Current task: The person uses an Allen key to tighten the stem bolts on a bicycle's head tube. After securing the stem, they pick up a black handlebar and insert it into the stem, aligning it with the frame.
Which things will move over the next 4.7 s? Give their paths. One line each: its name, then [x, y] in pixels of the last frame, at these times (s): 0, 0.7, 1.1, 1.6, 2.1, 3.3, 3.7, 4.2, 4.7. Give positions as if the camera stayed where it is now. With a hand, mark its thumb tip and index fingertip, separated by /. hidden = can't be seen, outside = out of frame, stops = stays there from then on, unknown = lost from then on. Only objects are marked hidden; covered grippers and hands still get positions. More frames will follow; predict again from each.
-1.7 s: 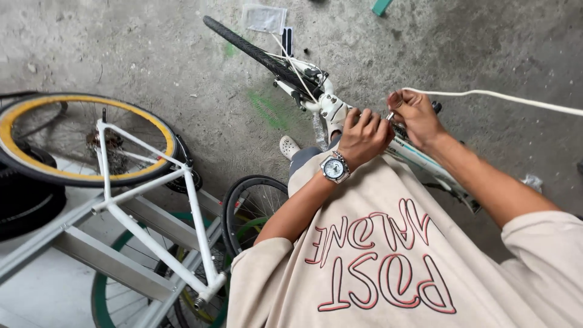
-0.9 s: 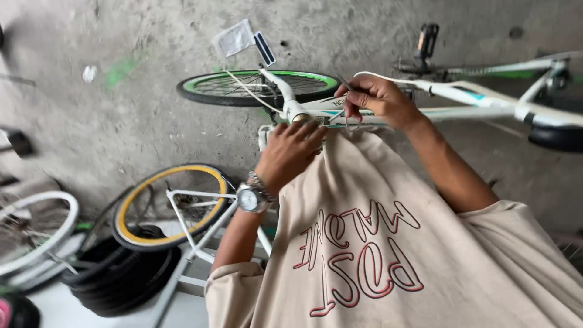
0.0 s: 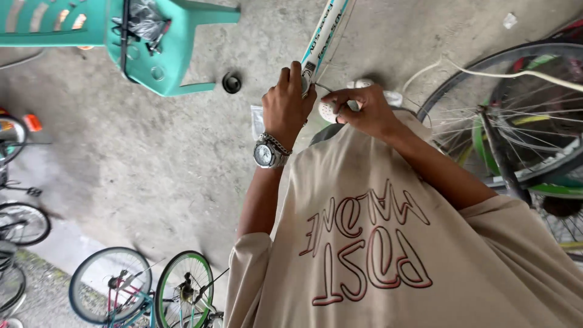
silver Allen key: [325, 89] [322, 90] [336, 109] [353, 130] [316, 89] [327, 92] [322, 94] [322, 95] [327, 95]
white bicycle with green rims: [323, 32] [337, 24] outside [336, 13] [339, 6] [334, 14] [332, 19] [329, 21] [325, 21]
left hand: [311, 90]/[296, 69] [310, 92]/[303, 72] [306, 95]/[308, 81] [307, 94]/[316, 85] [309, 87]/[312, 81] [313, 92]/[314, 89] stops
right hand: [340, 113]/[335, 115] [336, 100]/[329, 110] [341, 135]/[336, 143] [344, 120]/[335, 128] [326, 101]/[326, 116] [341, 72]/[337, 70] [330, 100]/[332, 92] [325, 94]/[326, 103] [352, 112]/[348, 102]

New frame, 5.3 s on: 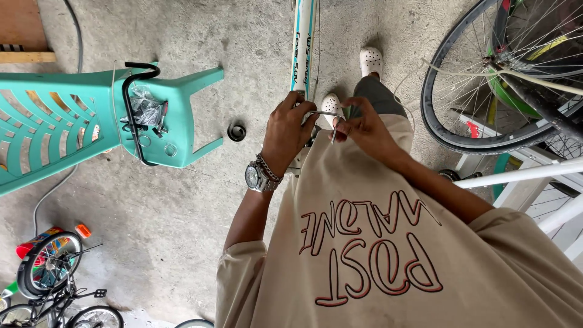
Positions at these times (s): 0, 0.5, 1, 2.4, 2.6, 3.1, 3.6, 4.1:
silver Allen key: [330, 114] [331, 109] hidden [327, 137] [327, 133] [320, 131] [321, 128] [315, 126]
white bicycle with green rims: [303, 44] [305, 44] [310, 37] [306, 74] [309, 73] [310, 76] [315, 74] [323, 72]
left hand: [316, 115]/[315, 111] [315, 113]/[313, 111] [323, 128]/[325, 123] [296, 117]/[315, 128] [296, 117]/[315, 122] [297, 118]/[316, 124] [299, 119]/[320, 119] [318, 131]/[326, 121]
right hand: [338, 125]/[341, 107] [340, 87]/[340, 80] [351, 149]/[352, 150] [333, 141]/[329, 140] [330, 139]/[326, 136] [332, 136]/[326, 131] [328, 134]/[329, 140] [326, 128]/[320, 136]

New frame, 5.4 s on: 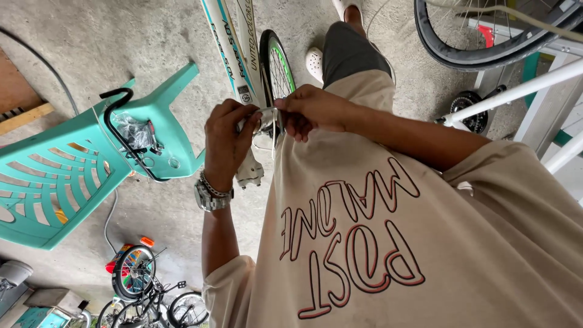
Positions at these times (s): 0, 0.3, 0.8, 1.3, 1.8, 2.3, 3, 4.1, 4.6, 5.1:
silver Allen key: [271, 110] [266, 109] [269, 108] [267, 106] [269, 111] [267, 110] [268, 113] [266, 117] [258, 123] [273, 115]
white bicycle with green rims: [232, 50] [232, 50] [231, 46] [231, 49] [231, 51] [230, 56] [226, 39] [227, 53] [230, 46] [230, 42]
left hand: [259, 114]/[259, 110] [261, 114]/[259, 109] [261, 111]/[259, 110] [260, 111]/[259, 111] [259, 114]/[258, 114] [260, 112]/[259, 113] [264, 141]/[247, 110] stops
right hand: [276, 103]/[285, 122] [273, 99]/[281, 113] [274, 107]/[284, 122] [273, 94]/[278, 110] [282, 97]/[288, 111] [273, 110]/[276, 106] [256, 118]/[281, 118] [265, 124]/[292, 124] [258, 118]/[278, 124] [271, 114]/[264, 114]

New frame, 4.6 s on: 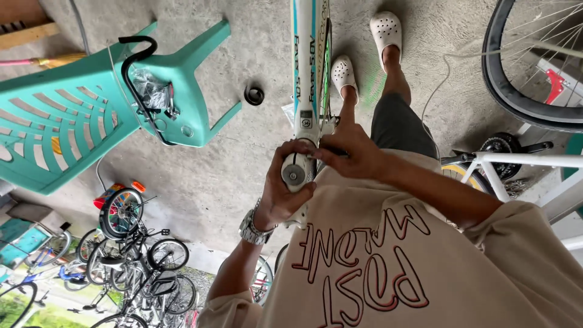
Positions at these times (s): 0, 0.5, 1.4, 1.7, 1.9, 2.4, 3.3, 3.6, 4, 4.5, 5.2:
silver Allen key: [312, 157] [333, 154] [332, 152] [324, 149] [326, 152] [323, 152] [325, 143] [329, 142] [344, 208] [347, 208] [382, 165]
white bicycle with green rims: [307, 64] [308, 60] outside outside [305, 17] [304, 13] [299, 58] [305, 51] [302, 66] [304, 61] [285, 67]
left hand: [314, 180]/[306, 148] [314, 179]/[304, 147] [313, 190]/[302, 148] [313, 184]/[294, 143] [302, 191]/[293, 148] [302, 183]/[297, 144] [295, 236]/[265, 215] [302, 208]/[275, 210] [299, 217]/[274, 216] [299, 224]/[273, 220] [290, 245]/[281, 238]
right hand: [314, 152]/[333, 163] [330, 153]/[322, 150] [342, 152]/[330, 165] [340, 150]/[337, 173] [345, 150]/[336, 179] [337, 143]/[336, 176] [339, 138]/[345, 158] [343, 145]/[344, 157] [340, 219]/[332, 212] [340, 217]/[336, 217] [377, 157]/[378, 153]

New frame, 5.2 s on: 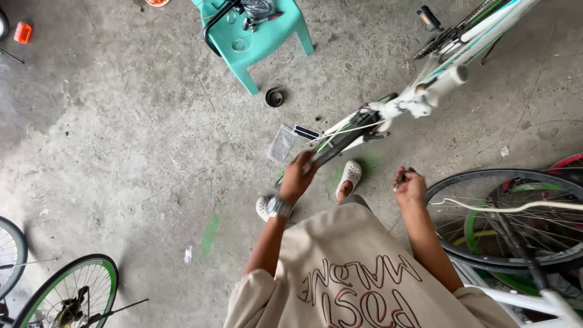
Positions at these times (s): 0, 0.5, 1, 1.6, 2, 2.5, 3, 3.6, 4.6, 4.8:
silver Allen key: [401, 180] [343, 215] hidden hidden hidden hidden hidden [233, 220] [342, 197] [389, 205]
black drop handlebar: [217, 18] [217, 18] [217, 18] [217, 18] [217, 18] [255, 24] [225, 9] [291, 42] [373, 119] [345, 144]
left hand: [318, 166]/[313, 155] [182, 279]/[184, 284] [180, 227]/[184, 228] [177, 110]/[177, 111] [217, 16]/[217, 12] [233, 13]/[232, 12] [205, 5]/[195, 6] [241, 30]/[227, 27] [345, 85]/[347, 75] [314, 110]/[315, 100]
right hand: [405, 172]/[408, 169] [339, 216]/[347, 212] [305, 231]/[314, 230] [277, 211]/[271, 216] [237, 212]/[230, 214] [203, 181]/[197, 183] [212, 195]/[209, 196] [235, 217]/[233, 218] [339, 184]/[329, 187] [390, 198]/[383, 191]

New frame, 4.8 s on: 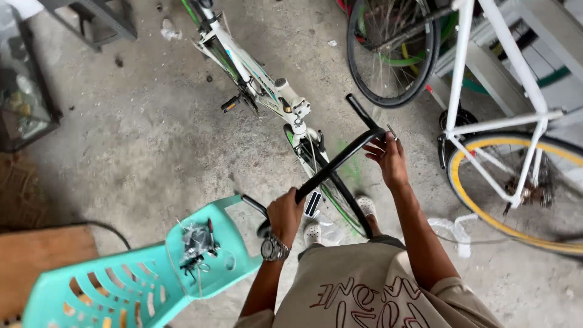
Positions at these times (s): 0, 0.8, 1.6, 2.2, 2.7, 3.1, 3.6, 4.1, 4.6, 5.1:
silver Allen key: [392, 132] hidden [441, 166] hidden hidden hidden [418, 178] [409, 150] hidden hidden
black drop handlebar: [330, 169] [342, 158] [358, 168] [349, 183] [354, 185] [364, 174] [358, 177] [331, 191] [304, 130] [321, 126]
left hand: [305, 195]/[296, 194] [349, 184]/[341, 189] [361, 158]/[358, 160] [364, 169]/[362, 183] [363, 172]/[360, 182] [371, 161]/[369, 166] [367, 161]/[362, 172] [330, 201]/[321, 192] [302, 150]/[294, 154] [325, 135]/[316, 139]
right hand: [385, 132]/[378, 137] [412, 91]/[425, 99] [434, 173]/[434, 183] [393, 217]/[392, 227] [388, 223]/[381, 230] [409, 211]/[398, 226] [424, 181]/[421, 198] [393, 153]/[408, 168] [379, 83]/[375, 92] [386, 88]/[386, 88]

